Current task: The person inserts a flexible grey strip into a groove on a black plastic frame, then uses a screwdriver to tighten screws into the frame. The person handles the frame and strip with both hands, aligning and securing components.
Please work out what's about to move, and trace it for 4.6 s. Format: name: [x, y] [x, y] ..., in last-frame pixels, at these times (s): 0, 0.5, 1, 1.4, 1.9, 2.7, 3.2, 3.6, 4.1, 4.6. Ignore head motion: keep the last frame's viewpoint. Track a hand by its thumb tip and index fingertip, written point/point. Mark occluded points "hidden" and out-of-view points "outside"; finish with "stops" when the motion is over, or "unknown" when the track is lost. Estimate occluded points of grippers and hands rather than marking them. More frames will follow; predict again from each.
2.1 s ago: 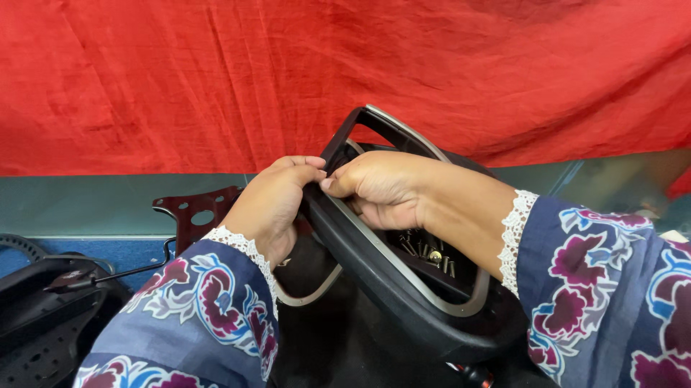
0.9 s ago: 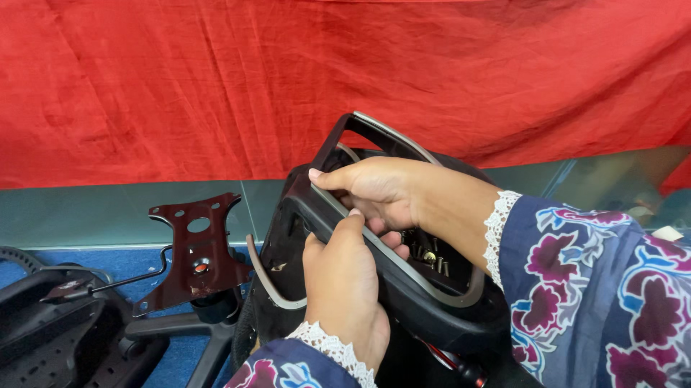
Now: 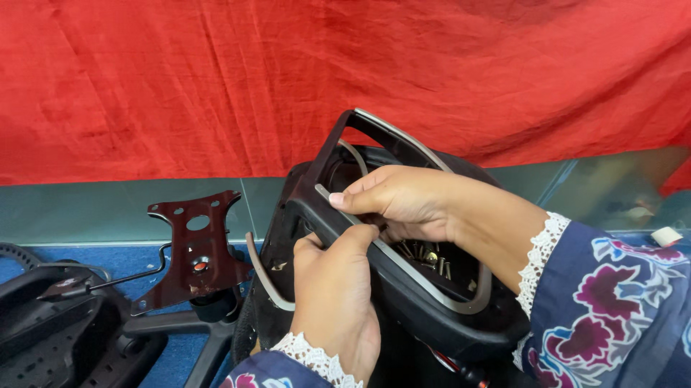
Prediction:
black plastic armrest frame: [453, 332] [453, 328] [453, 323] [463, 317] [446, 321] [422, 324] stops
flexible grey strip: [466, 308] [464, 304] [464, 301] [466, 293] [441, 298] [404, 302] [405, 302] [411, 300] [429, 277] [428, 280]
left hand: [365, 220]/[347, 225] [352, 208]/[342, 216] [352, 206]/[336, 217] [354, 198]/[338, 211] [328, 198]/[322, 204] [293, 199]/[302, 206] [393, 180]/[373, 170] [426, 286]/[427, 286] [422, 296]/[406, 296] [420, 301]/[402, 299]
right hand: [333, 196]/[333, 219] [362, 200]/[358, 226] [376, 233]/[386, 260] [469, 239]/[444, 243] [468, 258]/[450, 267] [458, 242]/[437, 249] [462, 244]/[441, 249] [459, 250]/[437, 257] [445, 269]/[428, 270] [447, 268]/[434, 267]

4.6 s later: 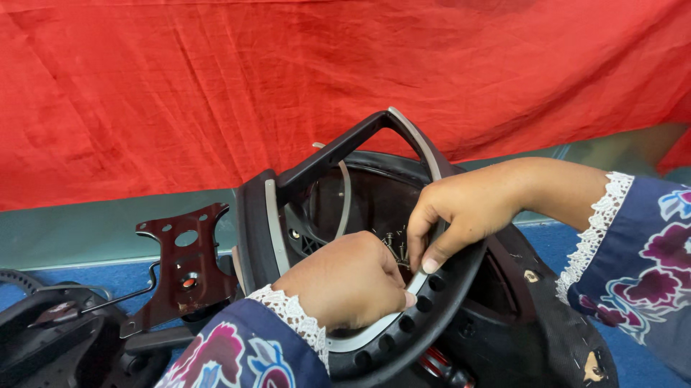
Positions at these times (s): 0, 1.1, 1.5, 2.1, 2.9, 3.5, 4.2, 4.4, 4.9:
black plastic armrest frame: [417, 330] [424, 314] [421, 305] [439, 294] [447, 271] [448, 269] [455, 278] [459, 288] [456, 290]
flexible grey strip: [416, 283] [398, 296] [411, 267] [425, 236] [422, 229] [420, 234] [425, 246] [432, 259] [432, 258]
left hand: [408, 305]/[392, 304] [378, 339]/[378, 320] [422, 267]/[419, 283] [439, 245]/[419, 263] [436, 241]/[435, 266] [434, 245]/[431, 269] [437, 264]/[429, 292] [446, 272]/[434, 293] [442, 273]/[428, 278]
right hand: [434, 270]/[422, 270] [425, 267]/[411, 270] [422, 258]/[409, 252] [434, 224]/[422, 217] [414, 177]/[396, 149] [420, 152]/[416, 158] [429, 136]/[423, 157] [450, 132]/[436, 163] [483, 138]/[463, 167]

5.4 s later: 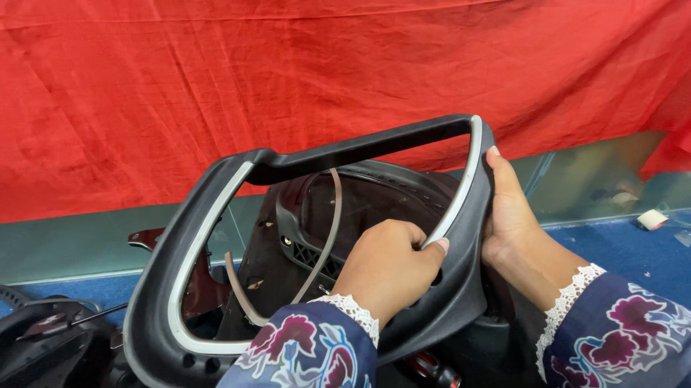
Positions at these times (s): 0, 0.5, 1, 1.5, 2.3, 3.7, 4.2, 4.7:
black plastic armrest frame: [450, 287] [449, 294] [439, 294] [438, 296] [443, 284] [443, 296] [446, 288] [442, 287]
flexible grey strip: [436, 235] [441, 234] [457, 197] [419, 267] [427, 257] [447, 230] [398, 270] [392, 272]
left hand: [444, 245]/[426, 274] [448, 245]/[438, 269] [462, 207]/[453, 223] [469, 197]/[467, 219] [473, 163]/[473, 184] [456, 241]/[438, 268] [236, 129]/[177, 109] [229, 153]/[213, 202]
right hand: [495, 145]/[465, 168] [498, 152]/[465, 173] [493, 155]/[454, 175] [494, 158]/[455, 180] [493, 162]/[453, 178] [517, 154]/[476, 173] [548, 141]/[505, 159] [541, 143]/[497, 157]

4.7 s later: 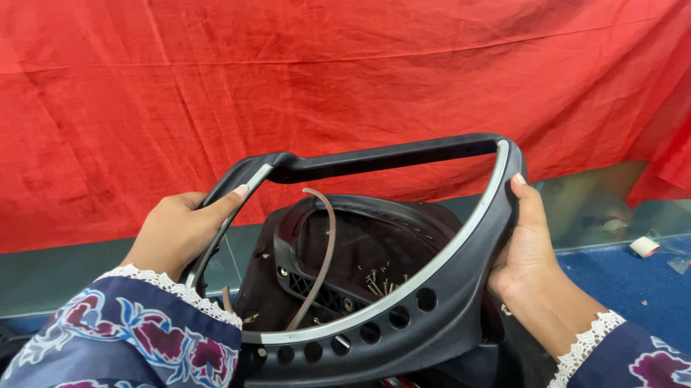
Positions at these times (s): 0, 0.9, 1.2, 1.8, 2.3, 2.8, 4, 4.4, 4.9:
black plastic armrest frame: [437, 315] [386, 265] [346, 249] [352, 212] [364, 216] [371, 216] [390, 216] [383, 210] [385, 206]
flexible grey strip: [389, 301] [347, 259] [329, 238] [324, 228] hidden hidden hidden hidden hidden
left hand: [237, 190]/[221, 235] [201, 136]/[173, 159] [220, 150]/[175, 146] [287, 209]/[242, 183] [316, 286]/[309, 252] [292, 314]/[301, 277] [293, 289]/[297, 280] [266, 279]/[268, 271] [279, 279]/[287, 281]
right hand: [521, 177]/[484, 190] [492, 144]/[444, 169] [524, 143]/[442, 162] [527, 149]/[474, 175] [522, 183]/[499, 196] [534, 212]/[501, 213] [548, 244]/[524, 237] [535, 245]/[515, 236] [523, 242]/[518, 241]

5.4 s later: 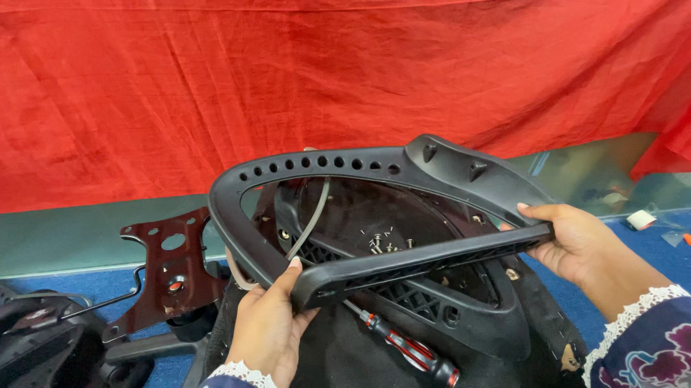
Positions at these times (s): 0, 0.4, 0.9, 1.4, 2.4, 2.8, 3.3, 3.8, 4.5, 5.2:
red and black screwdriver: [385, 331] [385, 331] [385, 331] [385, 331] [385, 331] [385, 331] [385, 331] [385, 331] [385, 331] [372, 319]
left hand: [290, 260]/[302, 270] [295, 271]/[304, 275] [295, 272]/[306, 280] [298, 278]/[307, 284] [299, 275]/[314, 278] [297, 276]/[313, 274] [295, 273]/[311, 273] [296, 272]/[312, 272] [294, 271]/[304, 272] [300, 268]/[306, 270]
right hand: [523, 205]/[517, 206] [535, 192]/[526, 198] [433, 181]/[438, 175] [366, 258]/[359, 251] [331, 301]/[334, 296] [328, 300]/[336, 291] [320, 295]/[344, 294] [315, 298]/[341, 291] [349, 313]/[366, 296] [413, 352]/[378, 312]

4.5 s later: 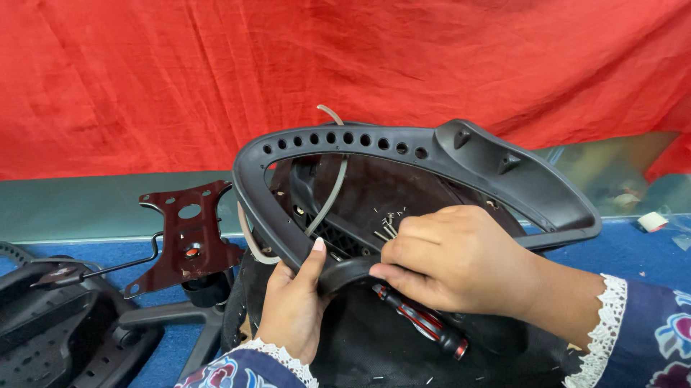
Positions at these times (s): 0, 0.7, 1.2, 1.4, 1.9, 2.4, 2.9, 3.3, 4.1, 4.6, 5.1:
black plastic armrest frame: [412, 143] [419, 144] [420, 143] [421, 144] [420, 140] [415, 141] [394, 138] [394, 136] [376, 135] [368, 133] [353, 132]
red and black screwdriver: [401, 306] [390, 294] [420, 322] [437, 294] [441, 165] [427, 172] [412, 181] [406, 186] [396, 182] [394, 184] [384, 176]
right hand: [377, 283]/[395, 268] [431, 328]/[397, 288] [456, 345]/[426, 313] [482, 298]/[436, 288] [480, 168]/[453, 158] [464, 121]/[445, 149] [419, 140]/[432, 139] [414, 146]/[428, 138] [386, 194]/[396, 137] [377, 193]/[381, 142] [374, 185]/[369, 146]

